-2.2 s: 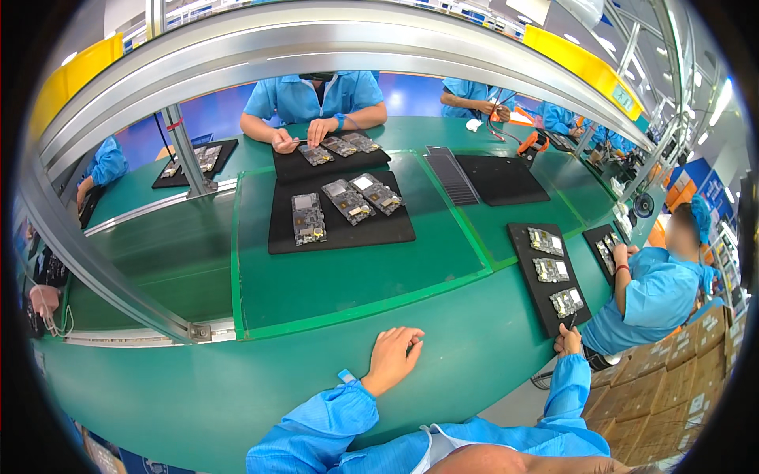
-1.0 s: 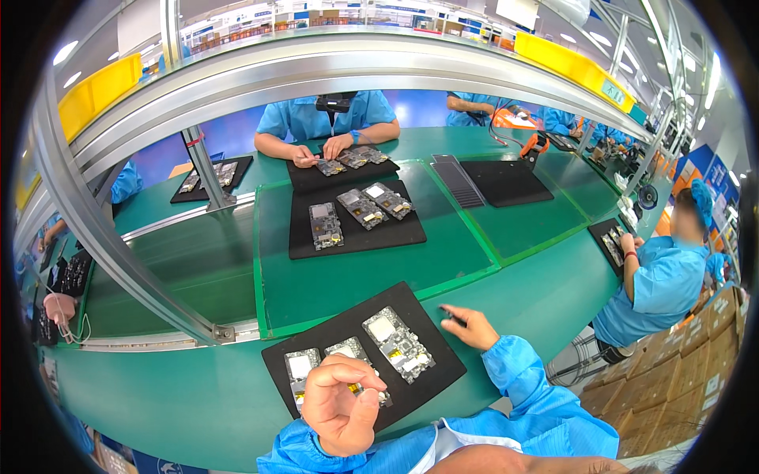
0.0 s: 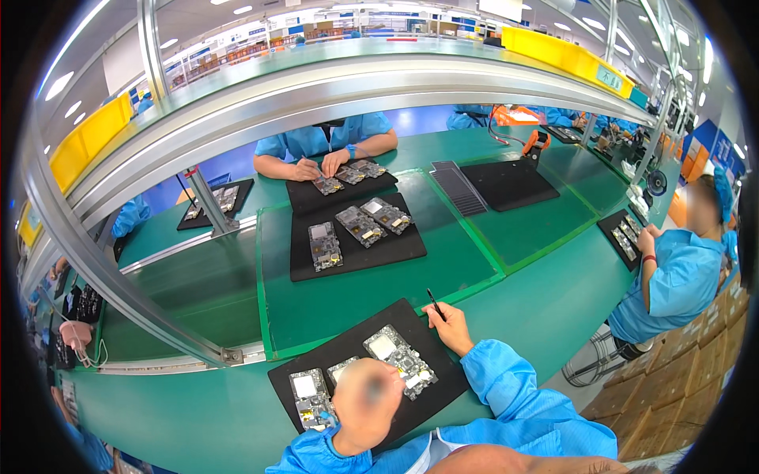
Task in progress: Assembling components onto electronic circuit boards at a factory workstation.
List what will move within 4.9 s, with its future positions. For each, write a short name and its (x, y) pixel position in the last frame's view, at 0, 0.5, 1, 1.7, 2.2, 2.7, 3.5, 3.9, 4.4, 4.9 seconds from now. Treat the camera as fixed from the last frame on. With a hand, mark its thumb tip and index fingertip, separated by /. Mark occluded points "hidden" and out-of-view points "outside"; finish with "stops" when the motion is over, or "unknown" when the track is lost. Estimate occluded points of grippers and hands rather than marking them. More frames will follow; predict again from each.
left hand: (401, 384)/(392, 369) (458, 423)/(462, 417) (464, 410)/(469, 403) (456, 407)/(463, 399) (465, 418)/(472, 409) (470, 437)/(480, 426) (477, 436)/(479, 430) stops

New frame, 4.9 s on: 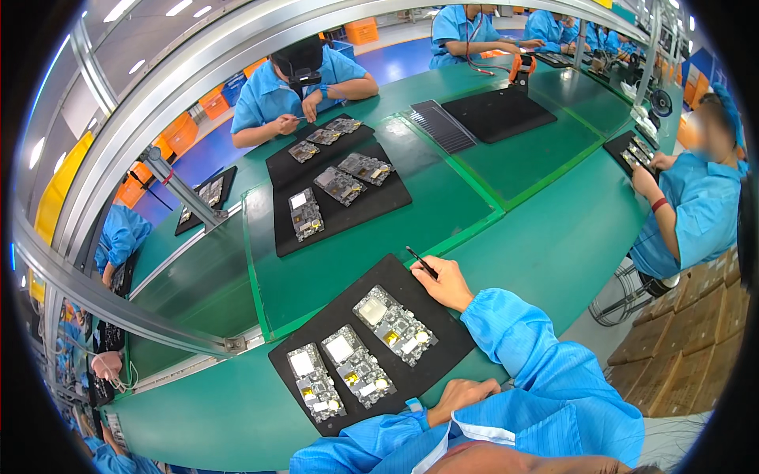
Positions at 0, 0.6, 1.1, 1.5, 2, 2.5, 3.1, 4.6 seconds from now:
black foam tray: (371, 347) (371, 347) (371, 347) (370, 348) (389, 370) stops
black tweezers: (422, 263) (431, 261) (431, 256) (453, 291) (491, 336) (443, 329) (443, 334) hidden
circuit board: (315, 383) (315, 383) (315, 383) (316, 379) (337, 387) stops
left hand: (494, 398)/(496, 392) (499, 395)/(499, 390) (510, 388)/(499, 379) (331, 398)/(305, 390) (344, 421)/(330, 411) (424, 342)/(419, 331) (429, 342)/(425, 340) (429, 346)/(426, 344)
right hand: (414, 271)/(415, 268) (420, 269)/(419, 268) (420, 267)/(421, 259) (441, 305)/(445, 287) (479, 350)/(478, 332) (439, 331)/(435, 322) (440, 336)/(440, 332) (466, 356)/(445, 336)

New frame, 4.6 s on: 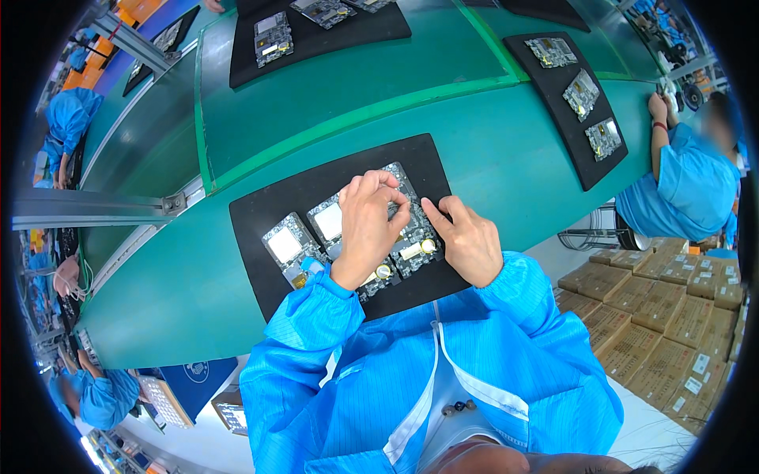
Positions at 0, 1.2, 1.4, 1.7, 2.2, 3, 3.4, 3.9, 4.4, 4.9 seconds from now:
circuit board: (410, 223) (398, 215) (401, 210) (419, 198) stops
circuit board: (339, 231) (339, 231) (339, 231) (350, 260) (347, 256) (358, 252) (358, 251) (350, 247) (351, 235) (375, 222)
circuit board: (294, 248) (294, 248) (294, 248) (294, 248) (294, 248) (294, 248) (294, 248) (308, 270) stops
left hand: (403, 208)/(401, 204) (343, 190)/(339, 185) (350, 227)/(345, 217) (357, 231)/(351, 225) (360, 232)/(355, 229) (360, 233)/(356, 230) (361, 233)/(356, 230) (299, 240)/(291, 230) (315, 250)/(308, 246) (318, 250)/(313, 249)
right hand: (445, 229)/(425, 199) (423, 253)/(396, 230) (412, 264)/(381, 238) (421, 251)/(392, 221) (413, 248)/(386, 222) (406, 253)/(383, 225) (405, 259)/(384, 224) (407, 255)/(377, 233) (373, 273)/(341, 252) (379, 265)/(346, 243)

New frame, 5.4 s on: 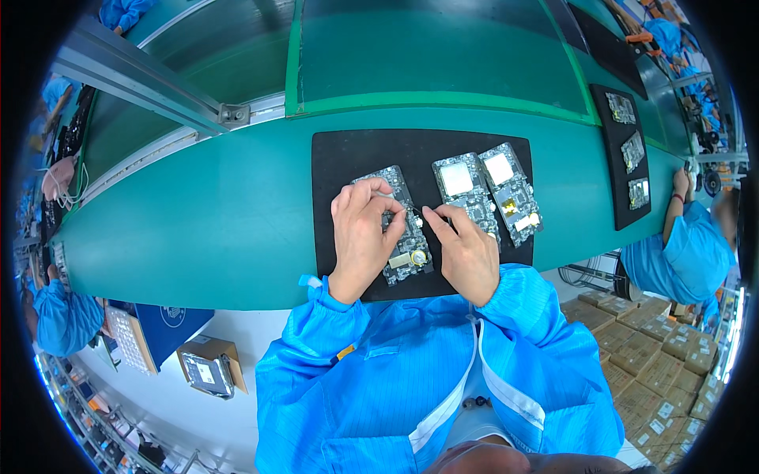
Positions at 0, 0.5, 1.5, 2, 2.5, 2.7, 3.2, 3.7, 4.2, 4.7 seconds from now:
black foam tray: (423, 214) (423, 214) (425, 208) (435, 210) (449, 123) (431, 74) (440, 12) stops
black foam tray: (625, 154) (625, 154) (625, 154) (625, 154) (625, 154) (625, 154) (625, 154) (616, 152) (610, 139) (591, 140)
black tweezers: hidden hidden hidden (535, 219) (546, 181) (553, 201) (553, 202) (609, 233) (605, 189) (607, 210)
circuit board: (398, 228) (397, 228) (410, 3) stops
left hand: (397, 216)/(395, 212) (398, 217)/(395, 212) (297, 201)/(291, 195) (308, 229)/(307, 222) (333, 126)/(337, 118) (337, 69)/(341, 68) (437, 113)/(433, 91) (479, 170)/(481, 154) (482, 170)/(483, 155) (482, 150)/(481, 132)
right hand: (447, 243)/(427, 210) (437, 249)/(424, 212) (531, 219)/(543, 205) (515, 228)/(520, 211) (537, 185)/(539, 172) (540, 203)/(540, 192) (544, 203)/(546, 193) (606, 218)/(609, 220) (600, 180)/(606, 195) (598, 212)/(607, 208)

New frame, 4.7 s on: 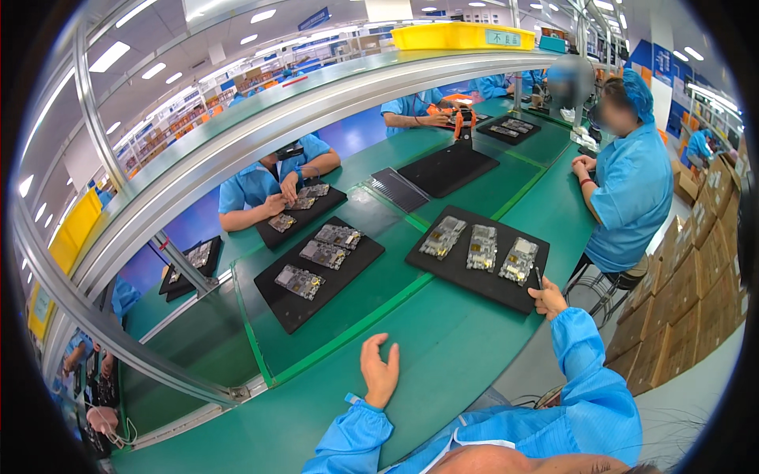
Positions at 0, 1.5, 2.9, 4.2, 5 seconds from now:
black foam tray: (479, 257) (380, 399) stops
black tweezers: (538, 278) (435, 350) hidden hidden hidden
circuit board: (518, 261) (432, 378) (430, 378) stops
left hand: (395, 348)/(385, 338) (417, 361)/(413, 359) stops
right hand: (530, 291)/(540, 275) (428, 357)/(428, 352) (453, 368)/(433, 354) (454, 371)/(432, 353) (449, 374)/(432, 354)

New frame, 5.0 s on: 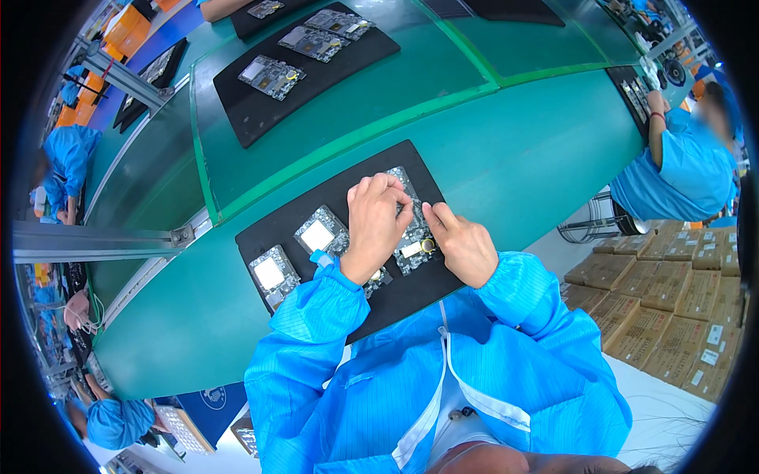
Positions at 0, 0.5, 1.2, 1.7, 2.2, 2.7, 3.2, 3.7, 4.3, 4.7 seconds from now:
circuit board: (412, 225) (411, 226) (406, 207) (417, 206) stops
circuit board: (330, 239) (330, 239) (351, 257) stops
left hand: (406, 208)/(404, 203) (405, 207)/(404, 202) (338, 240)/(332, 233) (346, 239)/(341, 236) stops
right hand: (442, 235)/(428, 203) (442, 235)/(428, 202) (416, 264)/(386, 237) (394, 256)/(366, 232) (396, 253)/(369, 228) (396, 257)/(369, 231) (389, 258)/(369, 233) (399, 256)/(369, 231) (391, 259)/(370, 232) (405, 253)/(375, 226)

